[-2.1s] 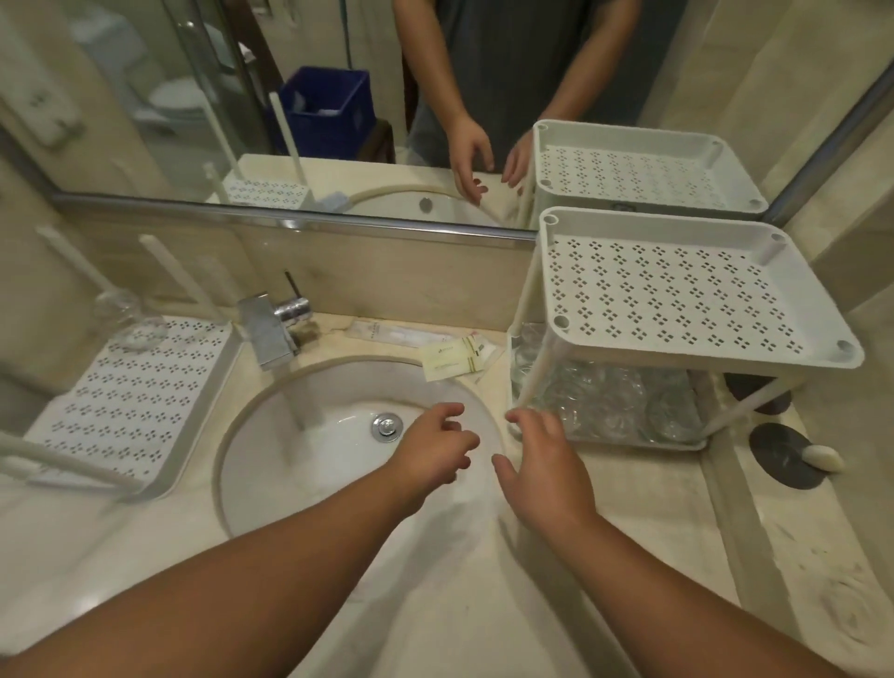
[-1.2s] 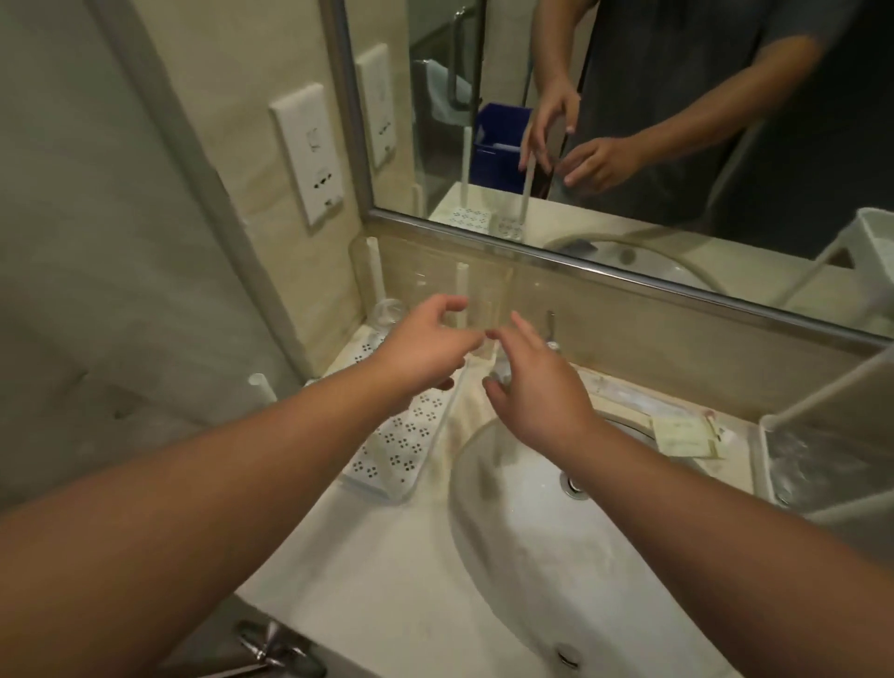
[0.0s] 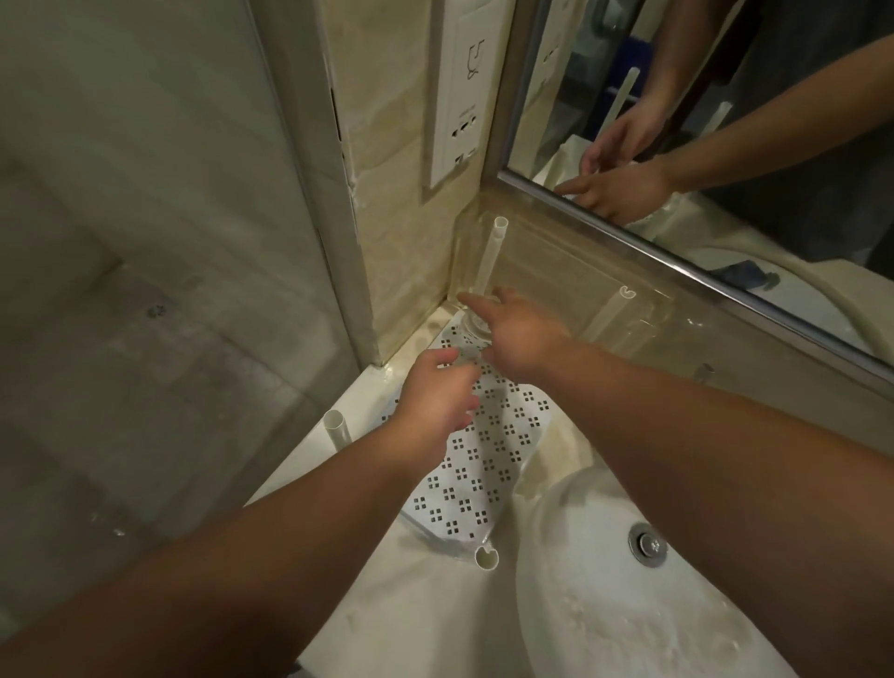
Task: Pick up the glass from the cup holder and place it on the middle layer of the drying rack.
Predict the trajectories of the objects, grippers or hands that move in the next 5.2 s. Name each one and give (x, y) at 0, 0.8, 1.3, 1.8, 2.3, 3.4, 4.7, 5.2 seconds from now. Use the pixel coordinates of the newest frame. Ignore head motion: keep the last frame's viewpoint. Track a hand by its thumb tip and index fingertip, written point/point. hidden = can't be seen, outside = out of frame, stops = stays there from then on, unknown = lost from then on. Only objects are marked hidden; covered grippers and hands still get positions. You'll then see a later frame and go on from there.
clear drinking glass: (476, 333) (493, 324) (505, 310) (566, 297) (597, 261) outside outside outside
left hand: (472, 369)/(460, 350) (472, 360)/(480, 375) (460, 265)/(557, 341) (549, 231)/(568, 309) (669, 272)/(551, 169) outside outside outside
right hand: (492, 346)/(459, 290) (492, 350)/(475, 294) (527, 346)/(493, 261) (557, 363)/(572, 243) (589, 346)/(667, 197) outside outside outside

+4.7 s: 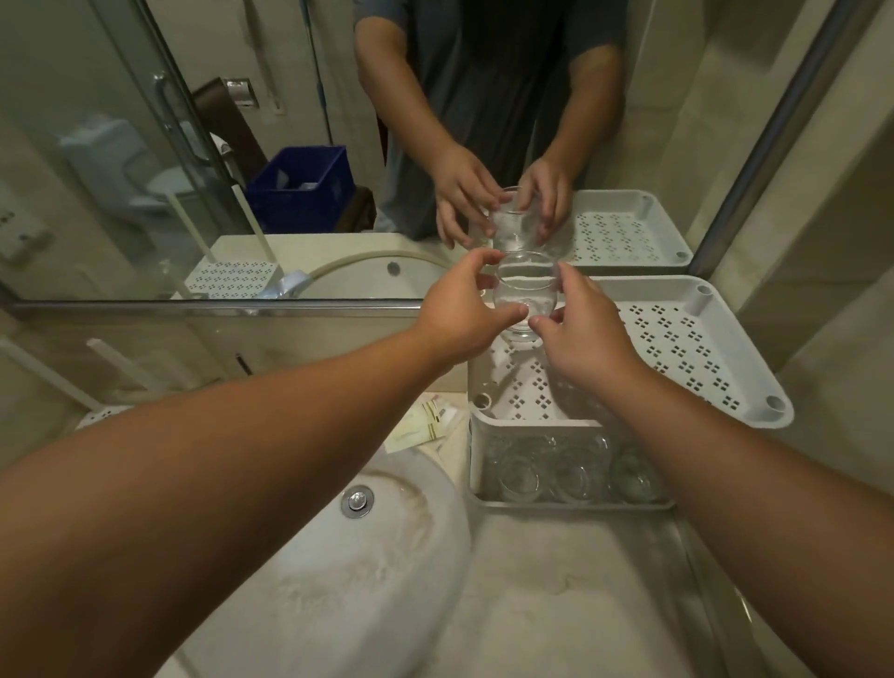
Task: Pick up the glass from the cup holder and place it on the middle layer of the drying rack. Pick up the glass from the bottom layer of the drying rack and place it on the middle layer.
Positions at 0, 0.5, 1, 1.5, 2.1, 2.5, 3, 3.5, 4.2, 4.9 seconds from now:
clear drinking glass: (520, 472) (520, 472) (520, 472) (520, 472) (520, 472) (520, 472) (520, 472) (522, 468) (521, 502) (516, 489)
left hand: (528, 308)/(501, 253) (512, 304)/(490, 246) (505, 311)/(482, 243) (451, 355)/(423, 297) (407, 475)/(407, 422) (424, 530)/(428, 485) (460, 512)/(453, 479) (462, 517)/(457, 490) (493, 552)/(479, 465) (517, 544)/(490, 444)
right hand: (529, 314)/(549, 262) (519, 308)/(540, 256) (518, 309)/(546, 282) (496, 329)/(527, 290) (460, 492)/(467, 464) (492, 553)/(493, 531) (533, 504)/(519, 479) (527, 502)/(519, 502) (527, 527)/(517, 524) (479, 544)/(531, 474)

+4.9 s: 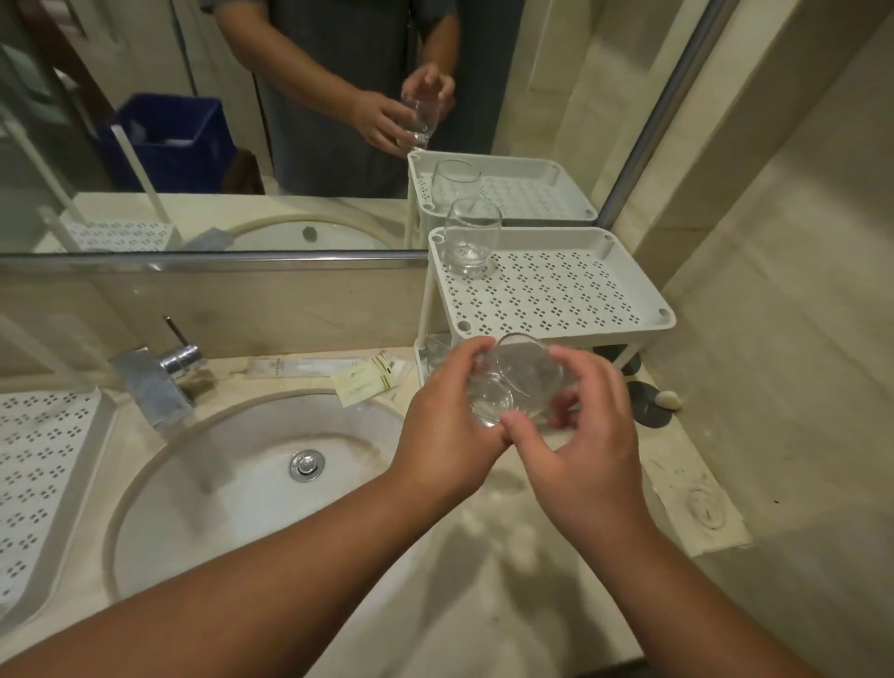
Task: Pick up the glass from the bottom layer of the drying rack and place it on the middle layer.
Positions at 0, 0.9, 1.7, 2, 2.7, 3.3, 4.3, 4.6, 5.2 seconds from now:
clear drinking glass: (514, 382) (532, 270) stops
clear drinking glass: hidden hidden hidden hidden hidden (454, 391) (551, 404) (606, 340) (595, 268)
left hand: (521, 421)/(499, 344) (503, 306)/(488, 256) (421, 323)/(418, 317) (412, 368)/(411, 360) (408, 377)/(400, 378) (405, 394)/(392, 392) (518, 399)/(521, 384) (571, 361)/(570, 348) (546, 310)/(541, 289)
right hand: (505, 415)/(543, 353) (515, 262)/(556, 228) (538, 341)/(541, 324) (468, 417)/(462, 385) (460, 389)/(452, 378) (460, 396)/(463, 398) (563, 427)/(568, 433) (622, 373)/(626, 373) (612, 269)/(617, 272)

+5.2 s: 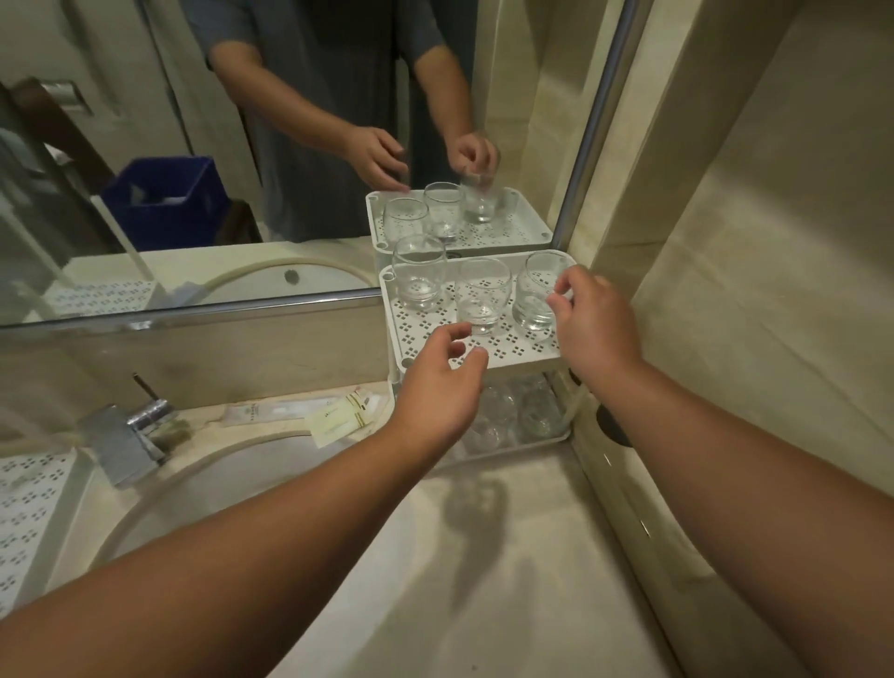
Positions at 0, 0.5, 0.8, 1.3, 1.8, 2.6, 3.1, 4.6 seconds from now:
clear drinking glass: hidden hidden hidden hidden hidden (444, 418) (471, 432) (429, 325)
left hand: (479, 342)/(476, 321) (464, 353)/(460, 335) (450, 383)/(446, 344) (437, 443)/(445, 408) (400, 479)/(393, 445) (389, 497)/(381, 471) (430, 490)/(421, 450) (414, 353)/(407, 309)
right hand: (554, 293)/(559, 295) (539, 293)/(550, 274) (542, 337)/(555, 304) (495, 435)/(497, 407) (443, 408)/(440, 384) (448, 413)/(434, 405) (489, 441)/(476, 431) (457, 325)/(433, 310)

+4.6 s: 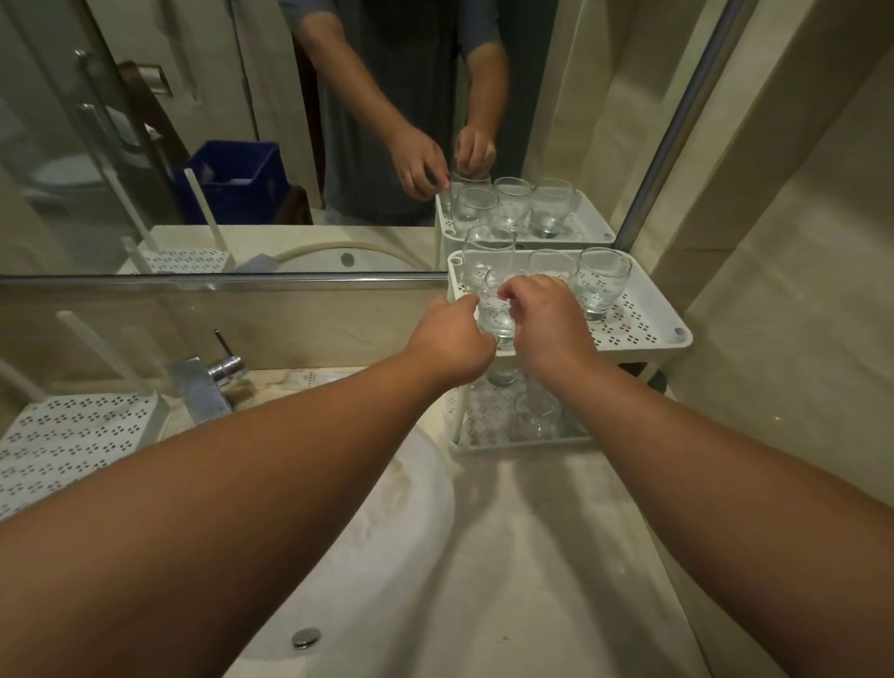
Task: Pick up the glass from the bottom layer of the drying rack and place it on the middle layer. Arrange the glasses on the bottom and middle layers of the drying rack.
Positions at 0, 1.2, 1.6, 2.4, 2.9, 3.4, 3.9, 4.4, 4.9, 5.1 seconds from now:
clear drinking glass: (538, 411) (534, 414) (525, 414) (597, 405) (661, 305) (638, 309) stops
left hand: (482, 331)/(476, 291) (479, 427)/(491, 412) (482, 428)/(493, 416) (567, 423)/(570, 394) (584, 366)/(591, 325) (548, 364)/(549, 323) (533, 387)/(535, 351) (475, 450)/(481, 420) (481, 486)/(441, 431) (492, 490)/(446, 446)
right hand: (525, 309)/(503, 293) (545, 434)/(535, 418) (532, 425)/(525, 423) (608, 428)/(611, 423) (670, 325)/(671, 318) (649, 313)/(647, 306) (634, 319)/(647, 291) (569, 420)/(573, 401) (524, 455)/(517, 410) (525, 462)/(514, 426)

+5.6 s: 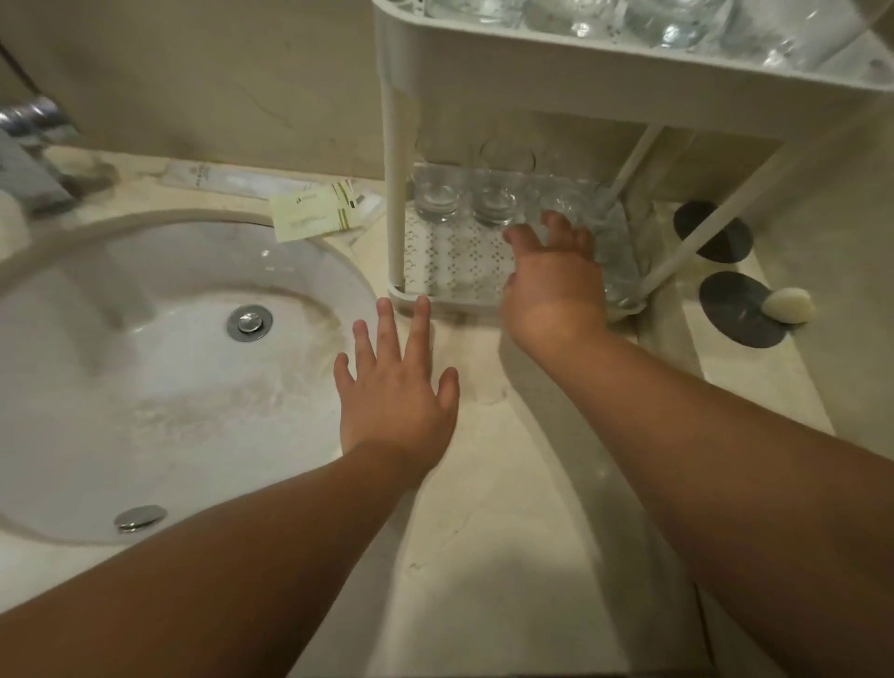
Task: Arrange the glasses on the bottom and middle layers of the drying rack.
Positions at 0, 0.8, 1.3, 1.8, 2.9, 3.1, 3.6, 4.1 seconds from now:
clear drinking glass: (538, 243) (464, 247) (433, 256) stops
clear drinking glass: (562, 189) (562, 189) (562, 189) (562, 189) (544, 222) (531, 231) (505, 255) (513, 259)
right hand: (525, 283)/(513, 227) (459, 262)/(451, 229) (431, 281)/(417, 238) (573, 211)/(597, 173) (544, 210)/(551, 224) (525, 222)/(534, 235) (493, 252)/(502, 264) (559, 254)/(555, 214)

